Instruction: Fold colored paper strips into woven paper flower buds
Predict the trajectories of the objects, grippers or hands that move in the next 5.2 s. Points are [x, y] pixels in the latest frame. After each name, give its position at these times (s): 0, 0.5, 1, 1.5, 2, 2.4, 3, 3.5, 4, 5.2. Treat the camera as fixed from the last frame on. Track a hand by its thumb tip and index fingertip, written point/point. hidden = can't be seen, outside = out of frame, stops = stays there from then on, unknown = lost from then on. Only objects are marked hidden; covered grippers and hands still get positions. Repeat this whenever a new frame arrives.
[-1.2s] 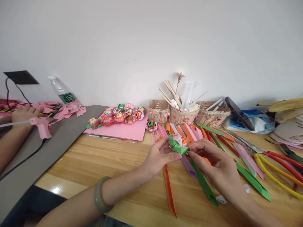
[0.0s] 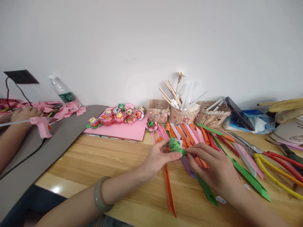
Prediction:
left hand: [184, 154]/[179, 142] [182, 152]/[175, 140] [184, 156]/[177, 142] [184, 157]/[177, 142] [184, 155]/[175, 141] [184, 157]/[177, 142] [184, 158]/[177, 143] [188, 162]/[178, 144] stops
right hand: [189, 155]/[182, 153] [184, 151]/[178, 149] [184, 152]/[182, 157] [185, 151]/[183, 155] [184, 151]/[181, 154] [185, 153]/[183, 156] [185, 153]/[185, 158] [185, 155]/[189, 161] [185, 155]/[185, 160] [186, 155]/[184, 160]

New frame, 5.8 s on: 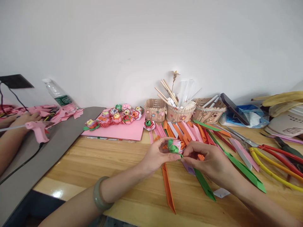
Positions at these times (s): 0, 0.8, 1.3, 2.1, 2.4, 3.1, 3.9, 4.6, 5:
left hand: [182, 158]/[176, 140] [179, 153]/[172, 138] [177, 150]/[172, 136] [174, 144]/[175, 136] [180, 154]/[175, 135] [179, 152]/[173, 134] [180, 155]/[174, 135] stops
right hand: [182, 156]/[185, 161] [189, 150]/[184, 147] [186, 160]/[176, 154] [183, 151]/[185, 155] [184, 151]/[182, 154] [185, 150]/[180, 150] [182, 150]/[183, 156] [180, 153]/[185, 158] [180, 153]/[185, 158]

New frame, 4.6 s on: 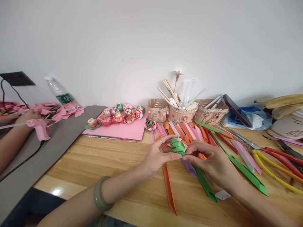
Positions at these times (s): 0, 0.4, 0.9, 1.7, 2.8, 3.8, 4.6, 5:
green and pink paper flower bud: [178, 146] [178, 146] [174, 141] [176, 145] [179, 143] [177, 143] [176, 145] [176, 147]
left hand: [183, 157]/[177, 136] [182, 157]/[176, 136] [176, 147]/[171, 134] [181, 153]/[175, 134] [174, 142]/[180, 137] [182, 155]/[176, 134] [181, 155]/[176, 135] [181, 156]/[178, 137]
right hand: [182, 154]/[187, 159] [182, 154]/[187, 159] [186, 157]/[179, 149] [186, 152]/[185, 153] [189, 151]/[189, 149] [187, 151]/[187, 152] [186, 153]/[182, 153] [186, 152]/[182, 154]

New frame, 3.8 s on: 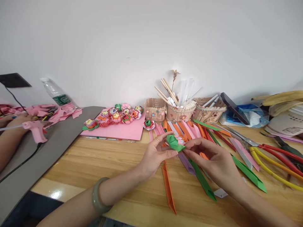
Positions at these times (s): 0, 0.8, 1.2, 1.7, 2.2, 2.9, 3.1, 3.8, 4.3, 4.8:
left hand: [180, 154]/[174, 133] [179, 154]/[175, 134] [180, 155]/[176, 136] [180, 155]/[175, 137] [179, 154]/[173, 137] [179, 154]/[173, 138] [180, 155]/[173, 138] [179, 154]/[173, 138] [180, 156]/[174, 139] [182, 158]/[175, 141]
right hand: [185, 150]/[185, 151] [184, 152]/[180, 152] [185, 151]/[180, 153] [184, 149]/[182, 154] [182, 149]/[179, 149] [181, 150]/[178, 152] [181, 150]/[178, 153] [186, 150]/[179, 150] [184, 151]/[180, 155] [183, 152]/[183, 157]

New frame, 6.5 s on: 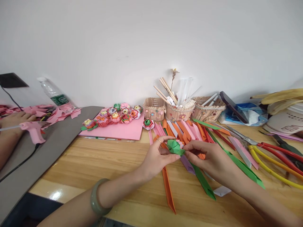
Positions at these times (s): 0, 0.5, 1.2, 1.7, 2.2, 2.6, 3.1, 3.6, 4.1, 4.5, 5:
right hand: [186, 153]/[183, 157] [187, 153]/[183, 157] [187, 152]/[184, 160] [186, 153]/[183, 159] [186, 153]/[182, 158] [183, 151]/[178, 154] [183, 151]/[182, 156] [182, 154]/[183, 157] [182, 155]/[179, 158] [181, 154]/[178, 158] [182, 154]/[176, 154]

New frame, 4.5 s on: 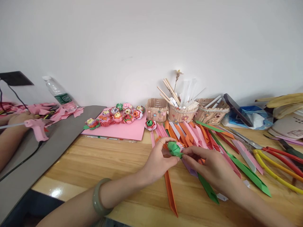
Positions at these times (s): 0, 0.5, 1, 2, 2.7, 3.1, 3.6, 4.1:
left hand: [181, 158]/[176, 143] [181, 158]/[175, 142] [182, 160]/[177, 144] [184, 162]/[178, 145] [184, 162]/[179, 144] [182, 159]/[176, 142] [181, 153]/[171, 138] [180, 155]/[173, 137]
right hand: [184, 156]/[180, 160] [185, 156]/[179, 156] [187, 156]/[182, 161] [184, 157]/[186, 163] [184, 158]/[187, 163] [185, 154]/[183, 157] [191, 158]/[180, 147] [192, 162]/[180, 151]

